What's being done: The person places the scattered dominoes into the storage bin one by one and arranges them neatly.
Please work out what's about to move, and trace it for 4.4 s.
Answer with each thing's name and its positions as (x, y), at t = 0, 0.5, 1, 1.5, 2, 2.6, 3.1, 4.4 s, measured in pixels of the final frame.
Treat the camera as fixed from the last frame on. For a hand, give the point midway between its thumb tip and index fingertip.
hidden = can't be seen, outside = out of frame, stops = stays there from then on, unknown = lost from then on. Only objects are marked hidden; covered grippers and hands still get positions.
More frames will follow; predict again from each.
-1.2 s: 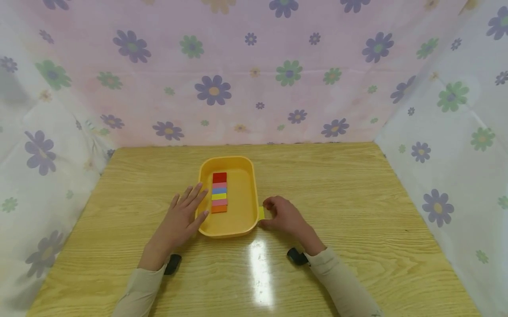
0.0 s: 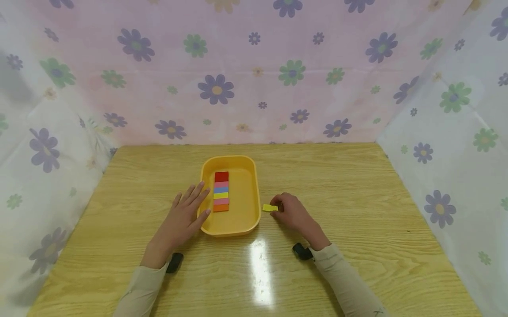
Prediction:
yellow domino: (271, 208) (271, 208) (275, 202) (266, 205) (248, 210) (231, 203) (223, 210) (219, 214)
right hand: (266, 210) (267, 211) (271, 204) (263, 204) (247, 208) (229, 201) (218, 206) (218, 207)

